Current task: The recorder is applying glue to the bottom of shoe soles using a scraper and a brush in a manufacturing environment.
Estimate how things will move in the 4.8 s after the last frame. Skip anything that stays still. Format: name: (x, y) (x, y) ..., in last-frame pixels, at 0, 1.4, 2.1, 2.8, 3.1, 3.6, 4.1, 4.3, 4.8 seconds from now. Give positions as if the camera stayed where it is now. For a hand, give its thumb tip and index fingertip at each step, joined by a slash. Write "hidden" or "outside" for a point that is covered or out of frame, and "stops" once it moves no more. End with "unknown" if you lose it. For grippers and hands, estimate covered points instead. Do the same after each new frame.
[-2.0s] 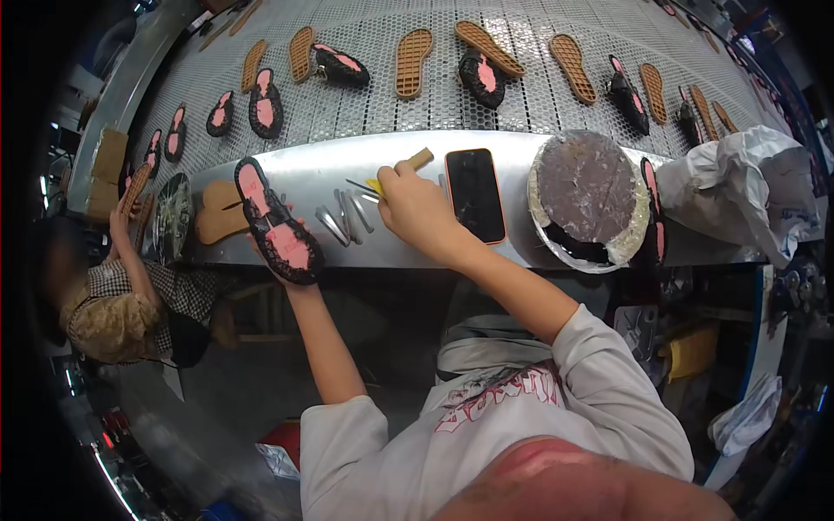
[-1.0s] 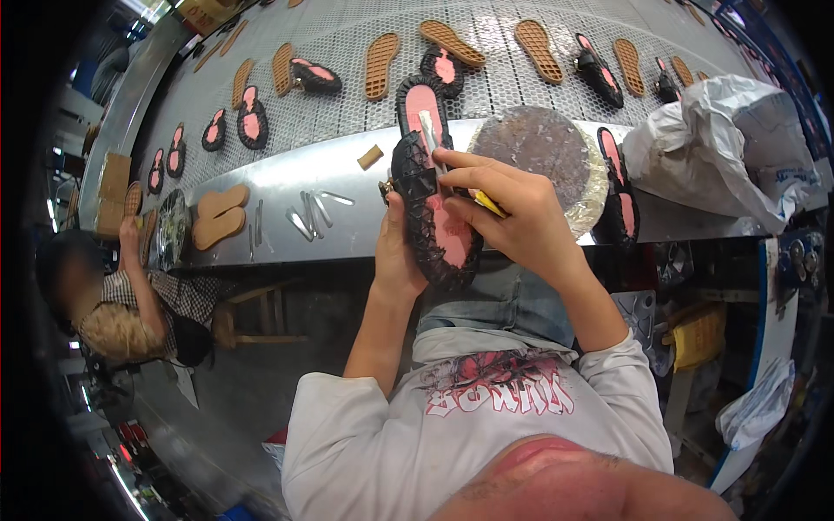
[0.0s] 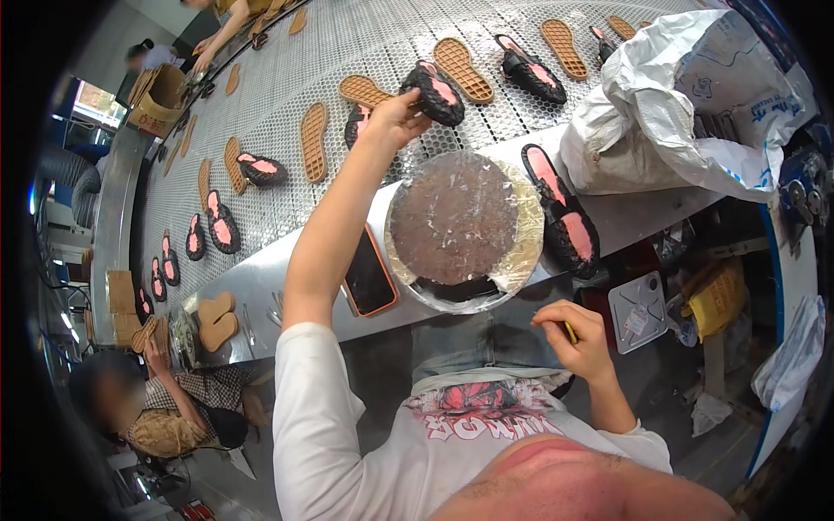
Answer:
yellow glue brush: (569, 332) (526, 350) (462, 315) (526, 319) (469, 302) (459, 274) (399, 324) (396, 345) (420, 363)
black shoe with pink underside: (434, 94) (458, 116) stops
black shoe with pink underside: (357, 125) (340, 178) (416, 244) (301, 302) (310, 300) (296, 308) (369, 307) stops
left hand: (414, 89)/(423, 94) (285, 172)/(300, 190) (383, 354)/(384, 261) (259, 313)/(296, 270) (271, 307)/(304, 275) (257, 319)/(294, 276) (317, 287)/(353, 273) (328, 278)/(369, 273) (324, 282)/(365, 271)
right hand: (545, 326)/(540, 320) (482, 366)/(476, 323) (412, 353)/(424, 259) (544, 300)/(526, 302) (464, 304)/(457, 291) (452, 263)/(459, 264) (398, 332)/(381, 316) (397, 373)/(389, 355) (414, 351)/(399, 343)

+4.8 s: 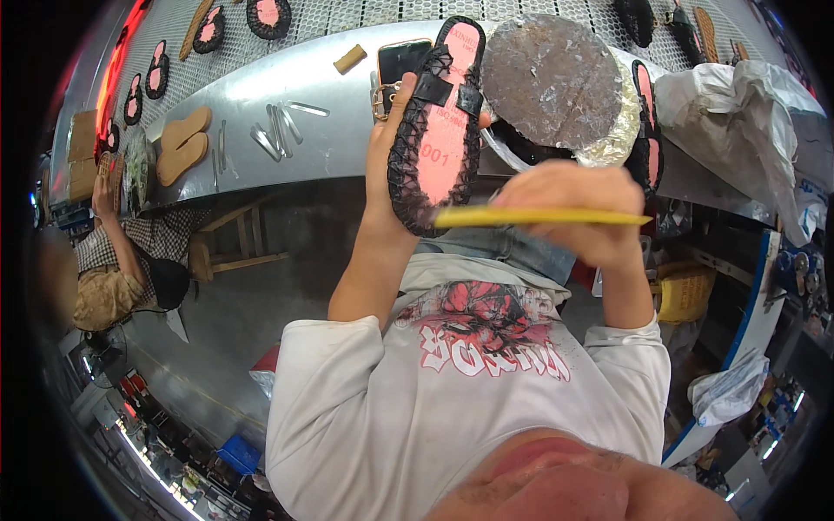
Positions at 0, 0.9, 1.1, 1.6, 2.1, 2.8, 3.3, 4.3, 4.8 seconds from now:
yellow glue brush: (537, 216) (508, 223) (477, 202) (317, 105) (407, 132) (482, 147) (575, 256) (596, 250) (579, 259)
black shoe with pink underside: (440, 128) (338, 129) (272, 142) (252, 147) (285, 126) (405, 102) (415, 92) outside outside
thin metal shank strip: (309, 108) (309, 108) (309, 108) (306, 112) (294, 101) (397, 49) (414, 76) hidden hidden
left hand: (405, 79)/(463, 87) (295, 114)/(360, 100) (241, 142)/(289, 114) (233, 161)/(270, 127) (252, 155)/(306, 97) (341, 119)/(406, 87) (359, 133)/(388, 100) outside outside
right hand: (530, 200)/(518, 182) (502, 221)/(483, 193) (421, 194)/(398, 175) (334, 111)/(341, 104) (352, 124)/(350, 107) (433, 132)/(433, 102) (524, 210)/(515, 198) (587, 233)/(582, 238) (564, 248)/(568, 252)

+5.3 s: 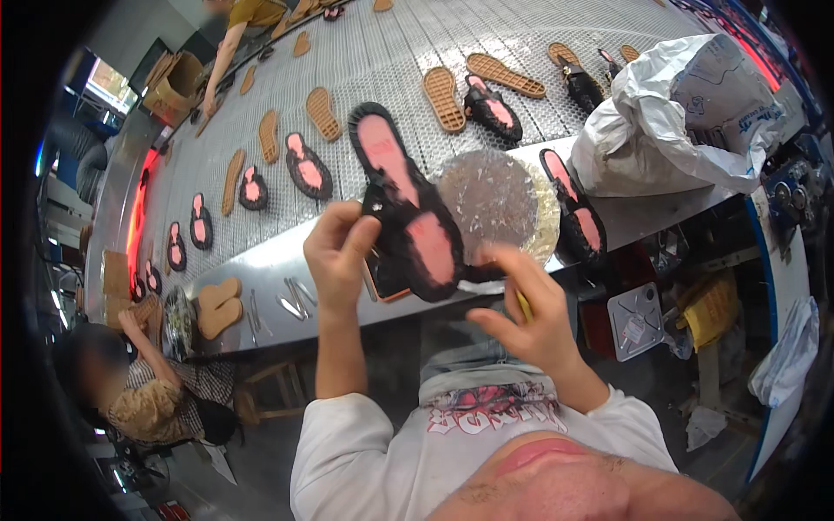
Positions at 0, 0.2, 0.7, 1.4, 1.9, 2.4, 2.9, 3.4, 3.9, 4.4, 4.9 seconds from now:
yellow glue brush: (524, 305) (490, 293) (487, 286) (472, 314) (549, 331) (512, 279) (501, 256) (483, 272) (445, 315) (452, 321) (455, 273)
black shoe with pink underside: (407, 202) (426, 225) (454, 227) (441, 249) (366, 268) (337, 284) (332, 287) (390, 281) (413, 287) (396, 279) (407, 294)
left hand: (371, 217)/(366, 214) (398, 263)/(390, 256) (422, 295)/(419, 244) (436, 309)/(419, 225) (311, 297)/(363, 246) (301, 290)/(331, 265) (292, 295)/(330, 268) (341, 272)/(389, 252) (364, 263)/(399, 254) (357, 261)/(394, 254) (370, 273)/(400, 268)
right hand: (481, 312)/(492, 260) (440, 326)/(467, 234) (447, 307)/(457, 235) (438, 343)/(438, 273) (585, 263)/(527, 295) (506, 285)/(502, 271) (492, 259)/(498, 262) (487, 267)/(474, 258) (437, 317)/(425, 305) (447, 328)/(430, 322) (455, 273)/(436, 258)

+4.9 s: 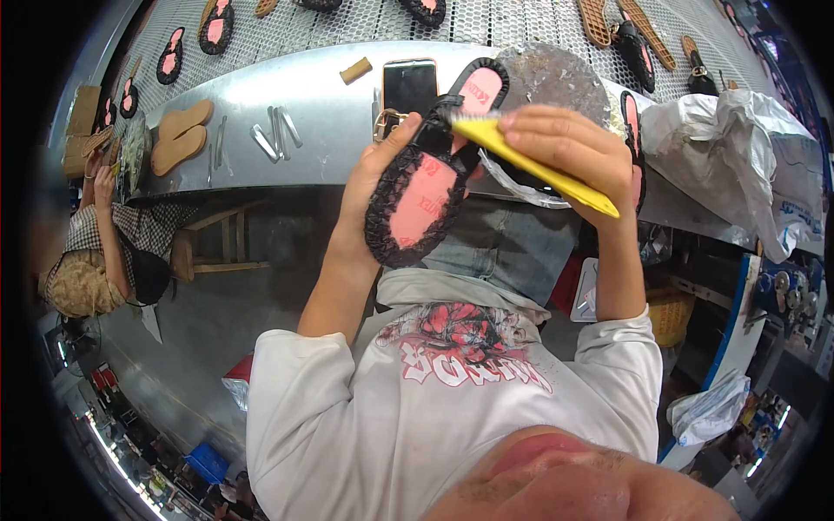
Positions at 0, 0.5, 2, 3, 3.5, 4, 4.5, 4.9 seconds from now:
yellow glue brush: (532, 163) (419, 208) (416, 149) (502, 222) (512, 271) (546, 278) (534, 279) (545, 280)
black shoe with pink underside: (434, 163) (247, 148) (275, 113) (413, 117) outside (624, 13) (638, 23) (638, 23)
black shoe with pink underside: (424, 8) (424, 8) (424, 8) (424, 8) (424, 8) (424, 8) (424, 8) outside
thin metal shank strip: hidden hidden (329, 77) (406, 73) outside hidden hidden hidden
left hand: (414, 119)/(453, 128) (214, 150)/(257, 118) (268, 132)/(325, 99) (358, 152)/(380, 118) (361, 14)/(393, 9) outside outside outside
right hand: (531, 163)/(517, 135) (401, 207)/(381, 191) (360, 117)/(375, 118) (477, 178)/(447, 151) (500, 265)/(491, 248) (539, 280)/(544, 266) (528, 283)/(535, 276) (536, 281)/(540, 268)

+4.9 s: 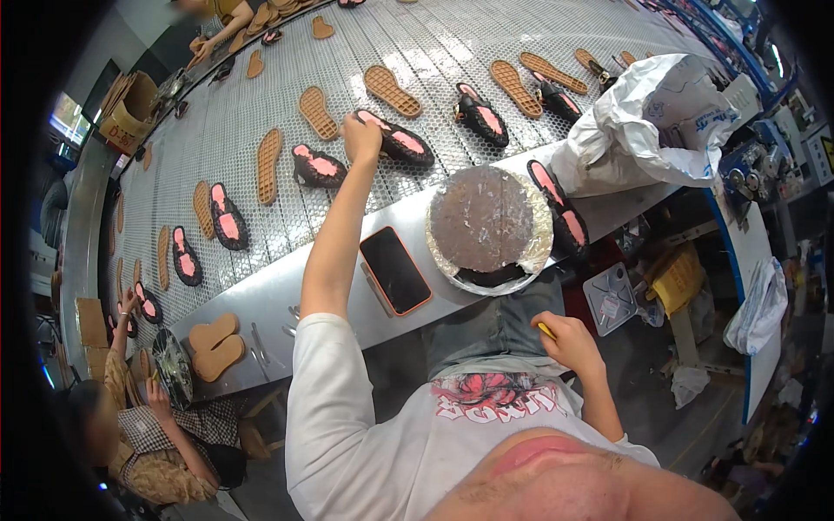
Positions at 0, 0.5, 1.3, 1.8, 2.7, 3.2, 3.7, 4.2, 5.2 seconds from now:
yellow glue brush: (547, 331) (604, 307) (565, 290) (541, 307) (510, 266) (496, 274) (506, 299) (510, 229) (314, 313)
black shoe with pink underside: (395, 139) (407, 160) (554, 231) (422, 267) (380, 320) (425, 288) (436, 278) (451, 280) (274, 347)
left hand: (370, 114)/(357, 114) (367, 152)/(374, 170) (548, 319)/(509, 240) (385, 292)/(417, 246) (336, 333)/(371, 303) (390, 276)/(423, 269) (401, 259)/(436, 250) (415, 261)/(448, 252) (255, 369)/(267, 337)
right hand: (541, 335)/(539, 325) (578, 307)/(576, 288) (538, 302)/(528, 244) (538, 255)/(496, 258) (506, 271)/(505, 266) (490, 284)/(478, 273) (503, 314)/(490, 306) (502, 230)/(490, 215) (324, 321)/(330, 310)

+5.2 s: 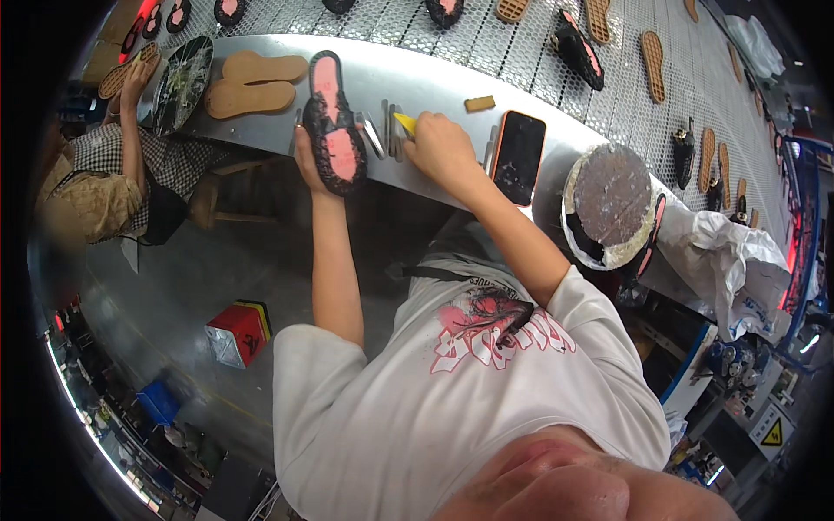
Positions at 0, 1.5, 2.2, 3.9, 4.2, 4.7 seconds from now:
yellow glue brush: (407, 124) (652, 243) (646, 248) hidden hidden hidden
black shoe with pink underside: (334, 124) (624, 200) (626, 209) (664, 124) stops
black shoe with pink underside: (444, 10) (444, 10) (444, 10) (444, 10) (614, 76) (628, 72)
left hand: (292, 132)/(333, 109) (572, 174)/(594, 170) (581, 185)/(593, 180) (579, 39)/(575, 37) (586, 41)/(580, 51) (601, 37)/(596, 47)
right hand: (411, 139)/(424, 134) (634, 221)/(654, 219) (636, 231)/(654, 218) unknown

